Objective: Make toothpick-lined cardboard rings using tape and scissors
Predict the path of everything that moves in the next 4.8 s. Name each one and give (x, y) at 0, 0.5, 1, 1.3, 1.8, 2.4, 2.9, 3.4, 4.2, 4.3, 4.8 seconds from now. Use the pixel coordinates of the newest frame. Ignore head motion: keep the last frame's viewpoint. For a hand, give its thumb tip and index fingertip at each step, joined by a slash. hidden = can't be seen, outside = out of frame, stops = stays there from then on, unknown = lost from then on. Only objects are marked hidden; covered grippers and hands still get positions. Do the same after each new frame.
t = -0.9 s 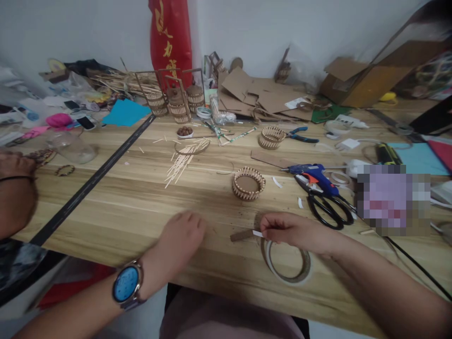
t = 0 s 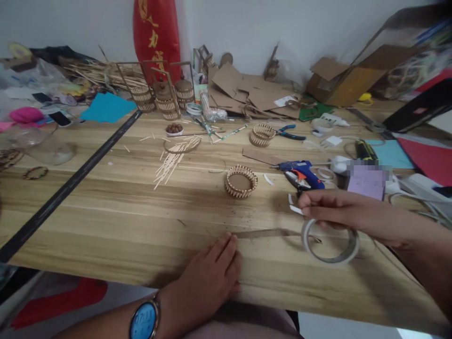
roll of white double-sided tape: (330, 239) (302, 266) (263, 254) stops
brown cardboard strip: (263, 233) (248, 235) (232, 237) (231, 237) (230, 238) (230, 237) (230, 237) (231, 237) (233, 236) stops
left hand: (241, 287)/(239, 256) (239, 285)/(239, 256) (239, 286)/(238, 256) (238, 285)/(237, 256) (236, 286)/(235, 257) (236, 286)/(236, 256) (235, 287)/(236, 257) (237, 286)/(234, 257) (228, 255)/(233, 250) stops
right hand: (296, 211)/(303, 219) (268, 237)/(274, 241) (240, 235)/(242, 240) (239, 234)/(242, 239) (239, 234)/(241, 240) (240, 232)/(238, 239) (239, 232)/(237, 238) (240, 232)/(238, 239) (243, 232)/(246, 243) stops

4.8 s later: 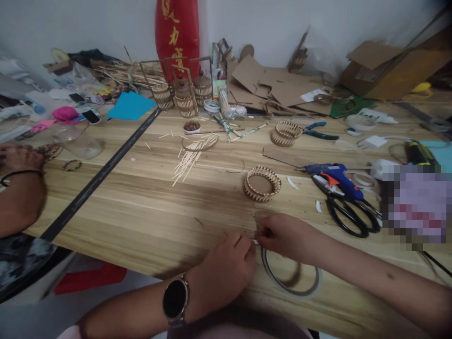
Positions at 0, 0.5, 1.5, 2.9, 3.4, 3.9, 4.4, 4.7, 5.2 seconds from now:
roll of white double-sided tape: (290, 267) (292, 268) (292, 261) (333, 227) (302, 221) stops
brown cardboard strip: (255, 242) (253, 243) (264, 242) (302, 200) (302, 199) (294, 201) (299, 207) (303, 214) (304, 219)
black-handled scissors: (346, 209) (346, 209) (346, 209) (346, 209) (342, 209) (363, 230) (328, 266) (323, 269) (323, 272)
left hand: (248, 258)/(250, 254) (246, 238)/(249, 238) (262, 247)/(257, 256) (283, 220)/(277, 235) (292, 219)/(289, 226) (291, 218)/(281, 229) (295, 226)/(278, 233) (298, 231)/(281, 239) (299, 235)/(282, 242)
right hand: (265, 239)/(266, 248) (264, 239)/(265, 250) (274, 239)/(271, 252) (320, 251)/(314, 251) (346, 213)/(343, 210) (372, 243)/(371, 235) (317, 279)/(303, 253) (306, 279)/(287, 256) (302, 286)/(288, 262)

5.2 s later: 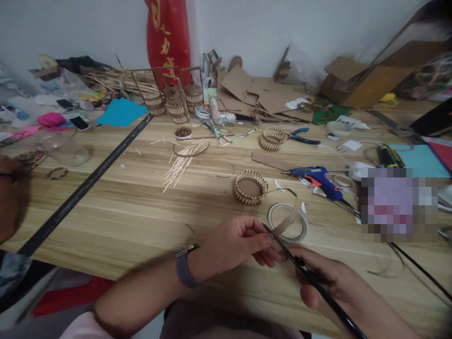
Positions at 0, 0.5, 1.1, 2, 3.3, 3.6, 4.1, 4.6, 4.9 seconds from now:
brown cardboard strip: (286, 220) (270, 236) (255, 215) (245, 201) (256, 213) (261, 221) (252, 211) (242, 198) (242, 199)
black-handled scissors: (305, 270) (337, 237) (283, 222) (272, 227) (278, 215) (278, 218) (282, 220) (269, 222) (269, 223)
left hand: (280, 236)/(268, 244) (274, 235)/(268, 236) (265, 218)/(254, 205) (253, 203)/(247, 208) (266, 216)/(255, 222) (268, 229)/(256, 233) (262, 214)/(252, 221) (251, 198)/(243, 207) (252, 199)/(245, 206)
right hand: (287, 286)/(276, 263) (325, 229)/(304, 231) (262, 221)/(262, 214) (256, 234)/(257, 220) (258, 221)/(261, 201) (260, 223)/(264, 205) (265, 231)/(262, 203) (259, 235)/(255, 212) (256, 235)/(253, 213)

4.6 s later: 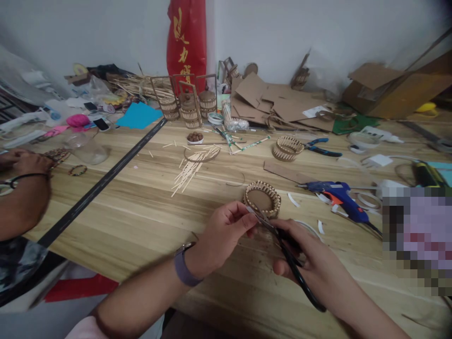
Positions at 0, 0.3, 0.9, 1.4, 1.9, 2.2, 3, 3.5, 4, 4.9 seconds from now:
brown cardboard strip: (252, 212) (253, 213) (252, 213) (253, 213) (253, 214) (252, 214) (253, 216) (256, 220) (257, 222) (268, 243)
black-handled scissors: (282, 242) (282, 243) (281, 244) (282, 245) (282, 246) (281, 246) (282, 248) (287, 243) (326, 217) (337, 225)
left hand: (262, 214)/(253, 222) (264, 215)/(255, 221) (265, 216)/(254, 223) (265, 216)/(255, 224) (265, 216)/(254, 225) (265, 215)/(254, 224) (263, 216)/(253, 226) (265, 218)/(255, 225) (261, 220)/(254, 227) (263, 237)/(261, 247)
right hand: (269, 254)/(265, 227) (266, 254)/(263, 228) (266, 255)/(262, 230) (266, 260)/(262, 230) (266, 259)/(262, 235) (264, 255)/(262, 236) (263, 249)/(262, 239) (269, 247)/(269, 234) (331, 214)/(331, 209) (275, 243)/(281, 259)

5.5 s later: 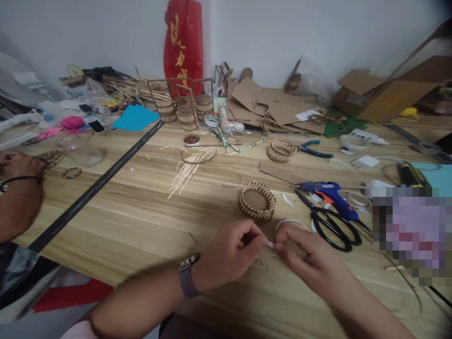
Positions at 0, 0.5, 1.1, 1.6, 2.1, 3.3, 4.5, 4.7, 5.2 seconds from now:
brown cardboard strip: (270, 244) (268, 240) (266, 242) (270, 240) (265, 238) (265, 240) (250, 213) (250, 215) (256, 224)
small white tape backing piece: hidden hidden hidden (270, 239) (266, 236) hidden (316, 204) (316, 200) hidden
left hand: (266, 236)/(260, 247) (265, 229)/(260, 243) (265, 244)/(262, 249) (269, 242)/(265, 244) (257, 237)/(256, 238) (257, 245)/(257, 250) (246, 216)/(244, 218) (244, 213)/(242, 215) (249, 222)/(247, 227)
right hand: (278, 239)/(287, 256) (266, 240)/(278, 258) (265, 242)/(271, 257) (268, 239)/(274, 255) (273, 243)/(272, 241) (267, 241)/(262, 242) (320, 208)/(317, 209) (345, 202)/(340, 196) (275, 237)/(266, 237)

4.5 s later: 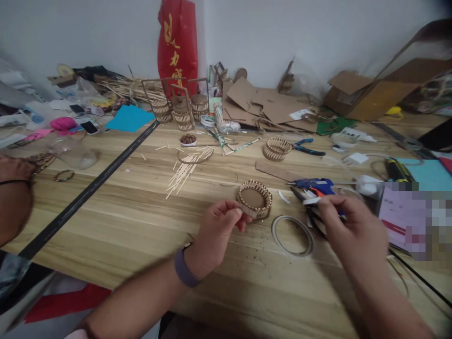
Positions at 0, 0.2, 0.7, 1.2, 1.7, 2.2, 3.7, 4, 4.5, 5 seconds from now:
brown cardboard strip: (248, 211) (248, 213) (254, 221) (254, 223) (259, 216) (260, 213) (262, 212) (262, 212) (263, 212) (257, 211)
left hand: (244, 214)/(243, 216) (242, 211)/(240, 213) (247, 219)/(246, 224) (249, 223)/(248, 228) (249, 214)/(252, 203) (251, 211)/(255, 207) (259, 213)/(258, 213) (260, 212)/(259, 215) (262, 211)/(258, 218) (252, 208)/(253, 211)
right hand: (315, 204)/(312, 205) (338, 198)/(334, 192) (273, 234)/(265, 234) (266, 230)/(263, 230) (266, 216)/(266, 222) (266, 214)/(265, 219) (265, 213)/(265, 218) (266, 213)/(265, 216) (267, 210)/(271, 215) (266, 213)/(259, 209)

